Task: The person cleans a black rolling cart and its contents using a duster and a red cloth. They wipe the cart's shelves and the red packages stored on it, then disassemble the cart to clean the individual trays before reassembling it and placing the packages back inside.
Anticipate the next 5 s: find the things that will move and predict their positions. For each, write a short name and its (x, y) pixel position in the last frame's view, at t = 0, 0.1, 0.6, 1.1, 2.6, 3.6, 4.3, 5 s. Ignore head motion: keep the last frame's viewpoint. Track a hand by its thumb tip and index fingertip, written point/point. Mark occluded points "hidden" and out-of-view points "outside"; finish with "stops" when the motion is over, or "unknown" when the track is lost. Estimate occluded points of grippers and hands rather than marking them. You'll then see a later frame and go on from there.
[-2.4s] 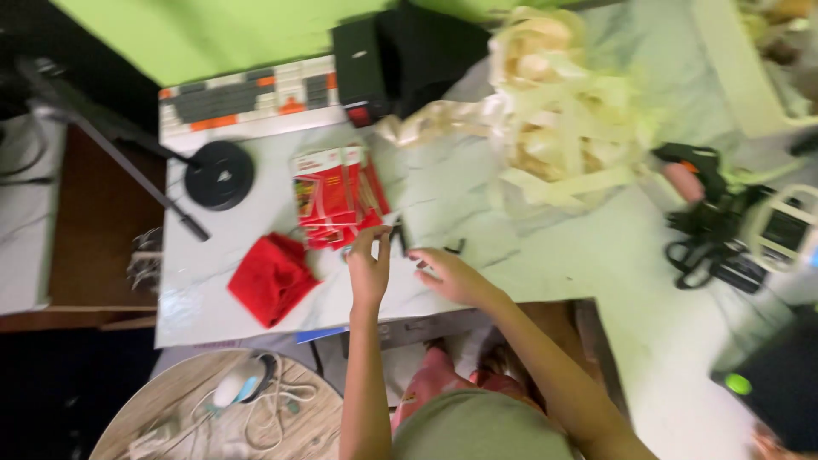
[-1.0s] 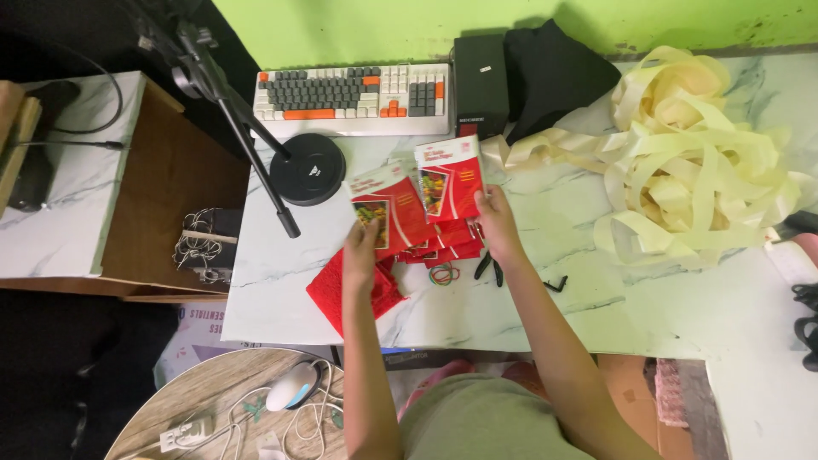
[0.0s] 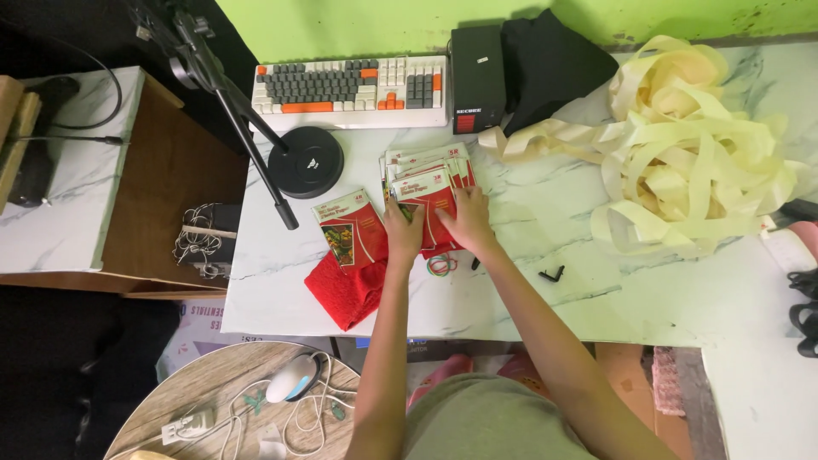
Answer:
stack of small red photo paper packs: (427, 208) (425, 208) (432, 198) (442, 191) outside outside outside outside
left hand: (420, 208)/(403, 199) (418, 204)/(398, 192) (420, 203)/(409, 189) (441, 204)/(415, 174) (771, 272)/(768, 226) outside outside (546, 197)/(551, 188)
right hand: (438, 211)/(455, 188) (435, 214)/(453, 191) (443, 204)/(461, 170) (445, 205)/(469, 158) (803, 300)/outside outside outside (555, 209)/(551, 190)

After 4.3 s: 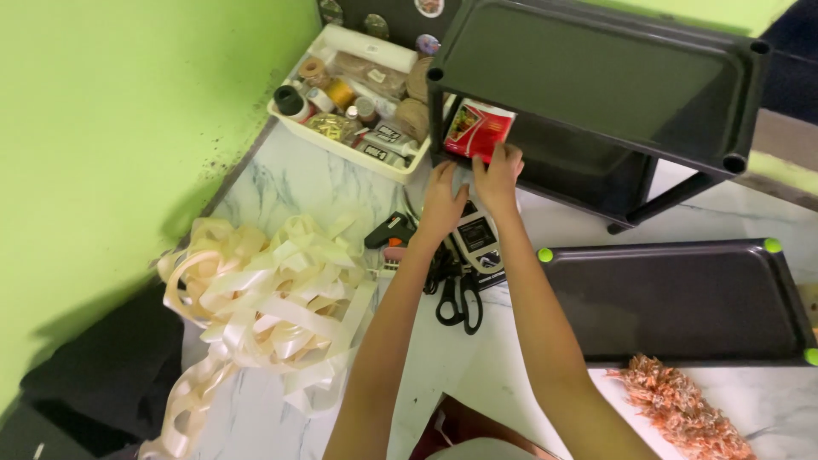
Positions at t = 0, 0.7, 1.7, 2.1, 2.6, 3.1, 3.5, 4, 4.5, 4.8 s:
small red photo paper pack: hidden hidden outside outside outside outside (271, 392) (457, 196) (478, 113) (481, 113)
left hand: (463, 184)/(449, 160) (216, 449)/(218, 431) outside outside outside outside (254, 410)/(238, 396) (425, 217)/(418, 195) (463, 135)/(450, 100) (463, 136)/(456, 102)
right hand: (475, 157)/(494, 140) (237, 441)/(225, 426) outside outside outside outside (301, 393)/(297, 377) (475, 209)/(480, 194) (495, 118)/(512, 101) (496, 121)/(513, 105)

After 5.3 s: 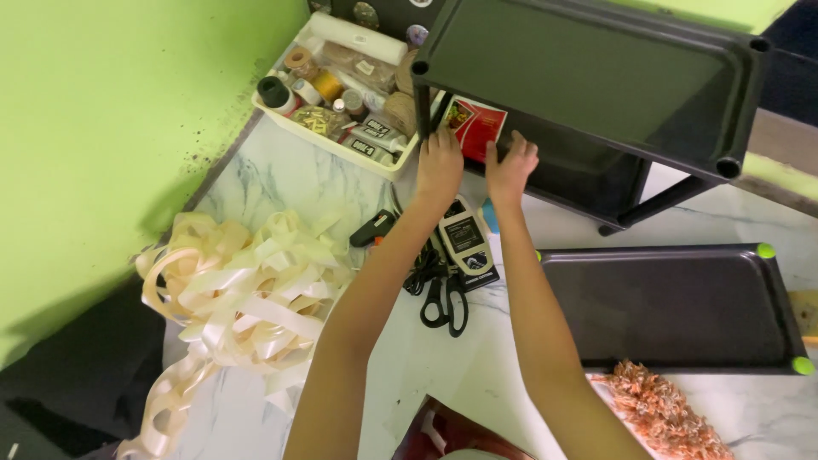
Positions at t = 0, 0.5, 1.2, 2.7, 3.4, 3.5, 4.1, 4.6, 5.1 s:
left hand: (448, 156)/(442, 125) (275, 379)/(265, 357) outside outside outside outside outside outside outside
right hand: (491, 144)/(516, 131) (278, 377)/(271, 364) outside outside outside outside outside outside outside

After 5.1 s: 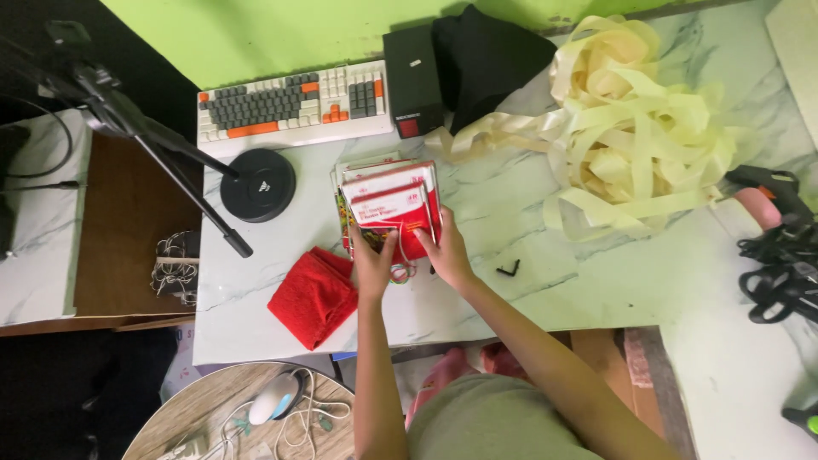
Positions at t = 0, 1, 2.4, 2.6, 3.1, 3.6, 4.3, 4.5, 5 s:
stack of large red photo paper packs: (392, 215) (383, 211) (388, 183) (382, 183) (391, 189) (535, 190) outside outside outside
left hand: (395, 231)/(367, 216) (375, 210)/(359, 203) (398, 204)/(349, 180) (398, 200)/(331, 177) (402, 215)/(366, 196) (535, 224)/(504, 182) outside outside outside
right hand: (419, 228)/(436, 202) (396, 202)/(402, 193) (399, 209)/(405, 154) (399, 212)/(407, 156) (415, 211)/(428, 167) (554, 229)/(596, 188) outside outside outside

